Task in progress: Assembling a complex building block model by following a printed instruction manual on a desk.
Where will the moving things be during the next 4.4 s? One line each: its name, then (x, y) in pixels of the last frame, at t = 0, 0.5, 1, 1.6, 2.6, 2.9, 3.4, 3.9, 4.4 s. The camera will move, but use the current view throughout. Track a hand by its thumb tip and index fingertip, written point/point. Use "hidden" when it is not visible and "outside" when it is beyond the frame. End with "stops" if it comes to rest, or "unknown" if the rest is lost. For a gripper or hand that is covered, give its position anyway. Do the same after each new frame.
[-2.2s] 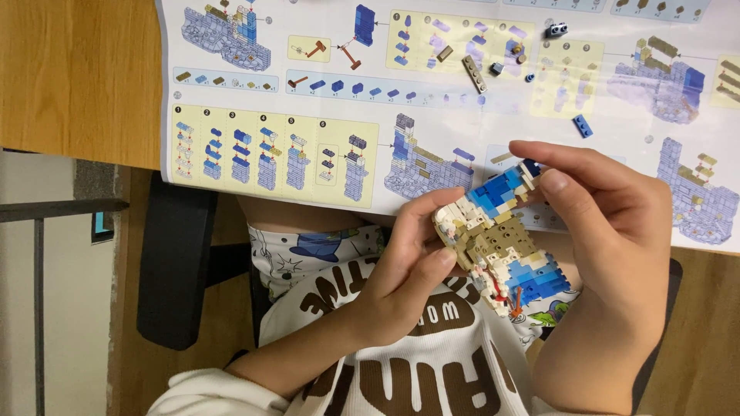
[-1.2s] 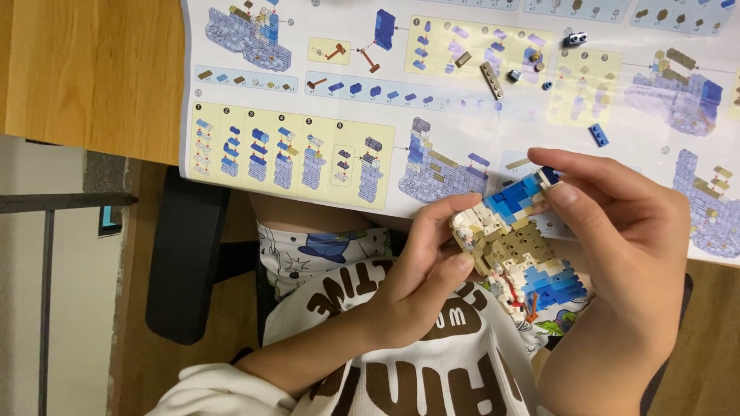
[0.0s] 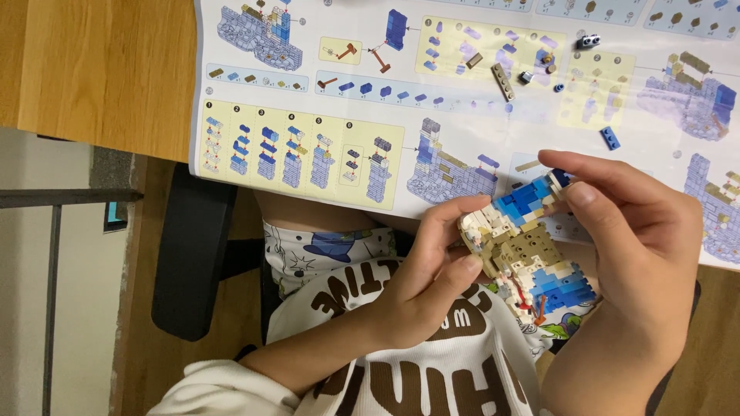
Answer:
tan, white and blue block model: (524, 257) (524, 256) (526, 258) (524, 257) (516, 260) (500, 260) (475, 260) stops
blue and white block column: (528, 198) (528, 197) (529, 196) (528, 196) (532, 202) (539, 208) (524, 222) (521, 215) (518, 217)
left hand: (474, 260)/(485, 203) (475, 259)/(485, 201) (476, 258)/(485, 201) (474, 257)/(483, 200) (474, 256)/(489, 197) (454, 234)/(494, 188) (446, 222)/(489, 195) (447, 217)/(484, 188) (443, 217)/(482, 191)
right hand: (574, 182)/(554, 160) (583, 176)/(550, 161) (577, 179)/(551, 161) (575, 180)/(552, 159) (581, 193)/(559, 167) (581, 213)/(572, 188) (555, 241)/(554, 220) (552, 233)/(546, 210) (549, 235)/(542, 211)

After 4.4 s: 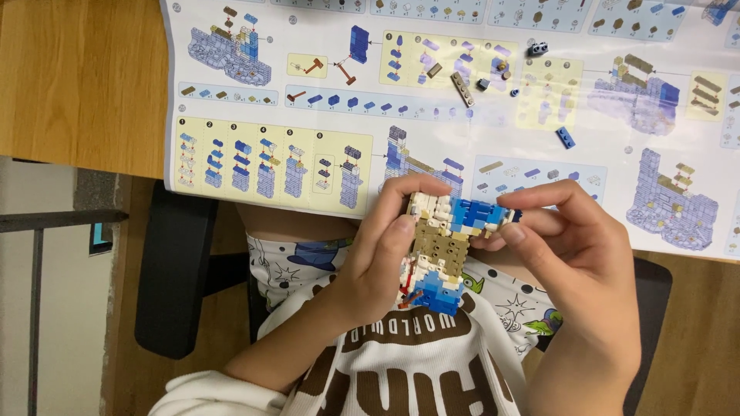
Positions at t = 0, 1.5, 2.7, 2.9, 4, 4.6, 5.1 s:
tan, white and blue block model: (439, 253) (442, 263) (458, 264) (454, 266) (444, 287) (453, 289) (450, 286)
blue and white block column: (479, 214) (479, 227) (503, 230) (515, 218) hidden hidden hidden
left hand: (405, 217)/(443, 191) (418, 236)/(443, 208) (438, 250)/(455, 188) (434, 237)/(458, 210) (465, 281)/(459, 252) (460, 295)/(448, 269) (458, 292)/(450, 266)
right hand: (510, 230)/(504, 208) (493, 235)/(492, 216) (486, 234)/(487, 215) (526, 213)/(536, 199) (473, 289)/(479, 265) (474, 295)/(474, 272) (468, 293)/(489, 278)

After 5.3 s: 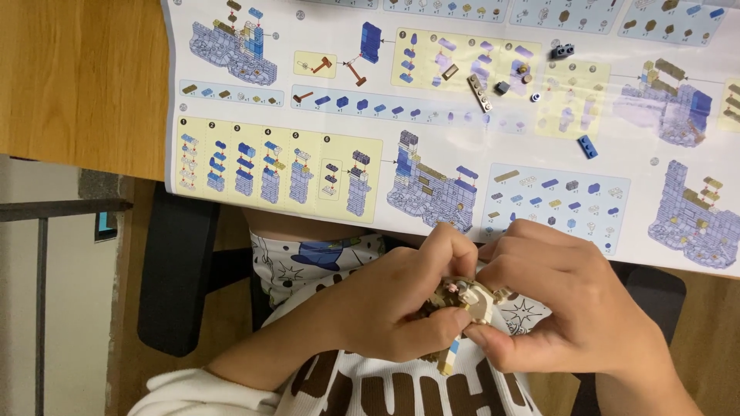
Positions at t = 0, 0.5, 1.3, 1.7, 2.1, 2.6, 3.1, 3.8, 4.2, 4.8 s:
tan, white and blue block model: (459, 307) (458, 300) (300, 113) (295, 77) (233, 59) (202, 58) (199, 60) (158, 55) (168, 54) (320, 56)
blue and white block column: hidden hidden hidden hidden hidden hidden hidden hidden (635, 214) (615, 159)
left hand: (465, 315)/(458, 279) (462, 296)/(457, 274) (254, 106)/(296, 52) (246, 91)/(252, 104) (184, 74)/(201, 24) (149, 75)/(166, 18) (145, 79)/(164, 18) (95, 77)/(130, 28) (116, 73)/(124, 23) (273, 45)/outside
right hand: (471, 318)/(499, 297) (469, 302)/(485, 286) (436, 190)/(417, 175) (438, 182)/(419, 165) (442, 181)/(419, 165) (438, 184)/(422, 164) (434, 192)/(424, 171) (621, 242)/(581, 232) (665, 217)/(576, 200) (628, 149)/(635, 113)

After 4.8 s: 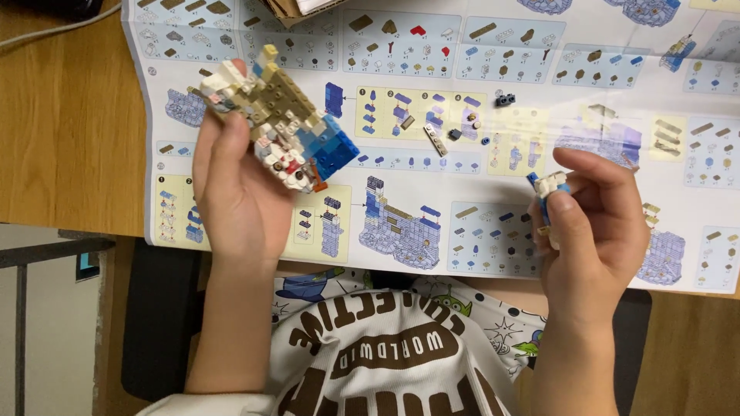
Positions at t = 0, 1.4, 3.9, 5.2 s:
tan, white and blue block model: (281, 121) (231, 105) (127, 88) (341, 112)
blue and white block column: (552, 199) (546, 146) hidden (564, 180)
small flat blue brick: (533, 179) (489, 157) stops
left hand: (233, 121)/(235, 70) (188, 113)/(210, 79) (91, 120)/(107, 92) (325, 134)/(281, 69)
right hand: (560, 191)/(564, 157) (568, 158)/(596, 119) (624, 185)/(629, 161) (593, 188)/(596, 163)

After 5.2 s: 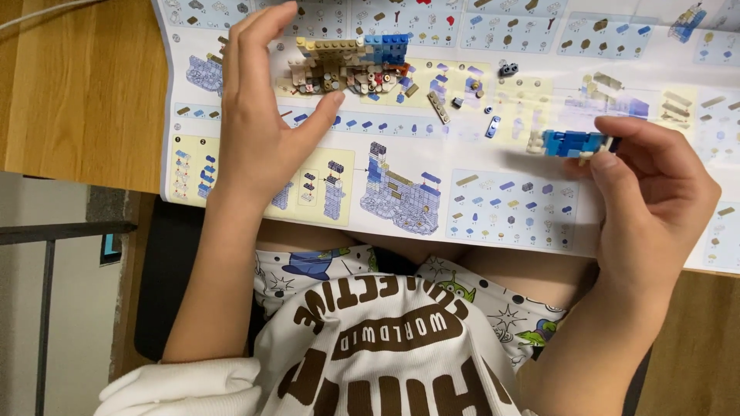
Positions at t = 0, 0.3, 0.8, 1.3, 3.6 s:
tan, white and blue block model: (349, 65) (346, 63) (303, 41) (278, 73) (231, 77)
blue and white block column: (571, 143) (570, 149) (579, 146) (580, 144) (644, 162)
left hand: (335, 90)/(293, 14) (336, 95)/(298, 20) (297, 76)/(258, 18) (238, 64)/(237, 32) (173, 90)/(192, 52)
right hand: (601, 151)/(605, 125) (599, 151)/(603, 117) (590, 152)/(604, 114) (573, 150)/(612, 106) (624, 163)/(657, 151)

